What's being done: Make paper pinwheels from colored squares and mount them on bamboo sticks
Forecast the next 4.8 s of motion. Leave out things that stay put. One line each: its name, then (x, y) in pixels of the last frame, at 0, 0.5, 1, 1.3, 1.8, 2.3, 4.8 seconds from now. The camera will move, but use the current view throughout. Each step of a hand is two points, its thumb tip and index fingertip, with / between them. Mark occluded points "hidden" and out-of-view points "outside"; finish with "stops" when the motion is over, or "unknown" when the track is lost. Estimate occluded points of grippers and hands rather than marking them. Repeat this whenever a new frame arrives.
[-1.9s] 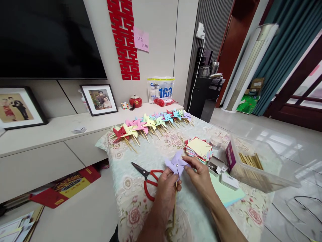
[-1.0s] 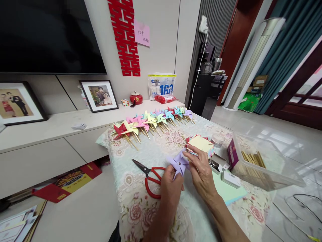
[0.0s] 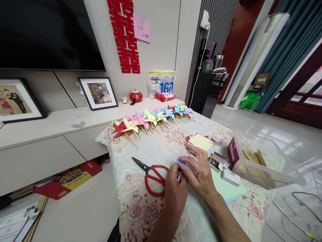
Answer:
purple paper pinwheel on a bamboo stick: (182, 165) (179, 161) (179, 159) (167, 155) (156, 150) (179, 122) (187, 110)
left hand: (188, 174)/(186, 170) (183, 168)/(181, 166) (183, 169)/(181, 163) (173, 165)/(169, 160) (163, 158)/(158, 158) (174, 153)/(170, 149) (181, 161)/(183, 153)
right hand: (185, 163)/(180, 159) (189, 161)/(189, 146) (182, 164)/(187, 144) (182, 163)/(181, 152) (172, 183)/(173, 184) (187, 153)/(187, 157) (184, 149)/(179, 146)

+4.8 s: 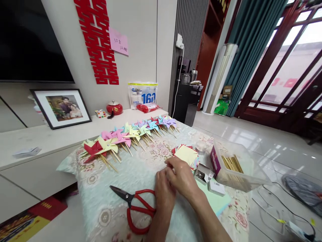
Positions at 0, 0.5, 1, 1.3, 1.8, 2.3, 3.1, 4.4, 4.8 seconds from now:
pale yellow paper square: (187, 155) (187, 155) (187, 155) (187, 155) (186, 154) (186, 153) (192, 150) (198, 148) (196, 149)
left hand: (170, 180)/(171, 170) (169, 184)/(170, 172) (167, 186)/(170, 174) (168, 185)/(170, 174) (169, 185)/(170, 174) (169, 185)/(170, 174) (169, 186)/(171, 175) (180, 184)/(179, 166) (151, 210)/(156, 193)
right hand: (171, 168)/(166, 164) (189, 161)/(186, 153) (189, 163)/(187, 155) (189, 164)/(188, 155) (189, 165)/(187, 155) (190, 162)/(188, 156) (200, 155)/(197, 155) (204, 153)/(202, 152) (210, 153)/(207, 152)

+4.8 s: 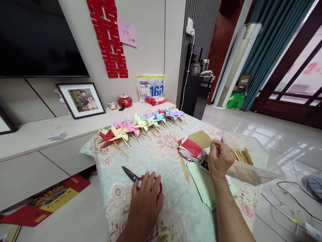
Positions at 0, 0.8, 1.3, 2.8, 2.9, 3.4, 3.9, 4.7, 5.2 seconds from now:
pale yellow paper square: (201, 139) (162, 168) (165, 171) (165, 174) stops
red-handled scissors: (139, 180) (128, 178) stops
left hand: (156, 191)/(161, 177) (149, 175)/(154, 166) (162, 180)/(164, 182) (159, 178)/(157, 172) (159, 178)/(158, 169) (163, 184)/(169, 178) (168, 190)/(171, 177) (178, 195)/(173, 180) (184, 200)/(178, 182)
right hand: (216, 143)/(213, 142) (175, 174)/(172, 177) (174, 165)/(171, 165) (173, 172)/(168, 168) (173, 173)/(168, 168) (174, 174)/(170, 170) (176, 173)/(172, 171) (174, 173)/(173, 173) (175, 175)/(175, 174)

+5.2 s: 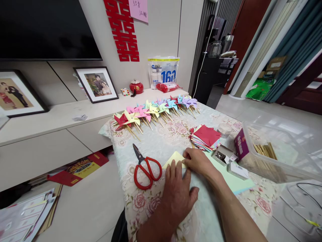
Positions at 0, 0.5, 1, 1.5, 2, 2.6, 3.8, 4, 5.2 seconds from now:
pale yellow paper square: (176, 159) (178, 144) (179, 150) (182, 152) (181, 155) (182, 159) (180, 154) (179, 149) (172, 155)
left hand: (195, 185)/(189, 168) (180, 154)/(178, 156) (181, 151)/(180, 153) (182, 153)/(181, 158) (180, 154)/(176, 156) (179, 155)/(178, 153) (175, 156)/(176, 151) (174, 157)/(175, 149) (170, 162)/(172, 159)
right hand: (186, 161)/(186, 160) (183, 149)/(186, 149) (180, 150)/(182, 151) (182, 148)/(185, 151) (182, 150)/(183, 149) (184, 153)/(183, 150) (184, 146)/(183, 138) (181, 148)/(182, 139) (178, 159)/(174, 152)

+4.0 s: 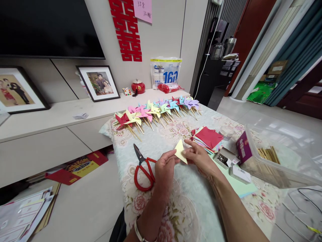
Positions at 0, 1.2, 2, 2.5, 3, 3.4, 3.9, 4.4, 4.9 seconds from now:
pale yellow paper square: (181, 151) (173, 157) (175, 157) (175, 158) (176, 158) (177, 154) (178, 153) (170, 150) (160, 149)
left hand: (176, 158)/(176, 151) (171, 163)/(173, 160) (172, 163)/(172, 159) (170, 163)/(170, 159) (171, 164)/(170, 159) (173, 161)/(173, 156) (177, 157)/(175, 158) (168, 153)/(167, 154) (154, 154)/(153, 152)
right hand: (182, 150)/(183, 140) (179, 161)/(175, 153) (180, 163)/(174, 152) (180, 162)/(175, 152) (181, 164)/(176, 151) (179, 157)/(178, 147) (177, 153)/(179, 152) (176, 151)/(174, 151) (158, 174)/(160, 177)

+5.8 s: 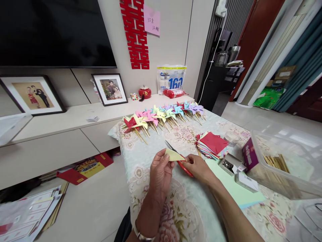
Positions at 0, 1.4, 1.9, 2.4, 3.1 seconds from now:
pale yellow paper square: (174, 156) (171, 159) (172, 160) (177, 162) (183, 161)
red-handled scissors: (180, 159) hidden hidden (212, 182) (197, 157)
left hand: (171, 154)/(166, 151) (169, 152)/(167, 152) (170, 154)/(169, 154) (174, 155)/(171, 155) (180, 156)/(179, 154)

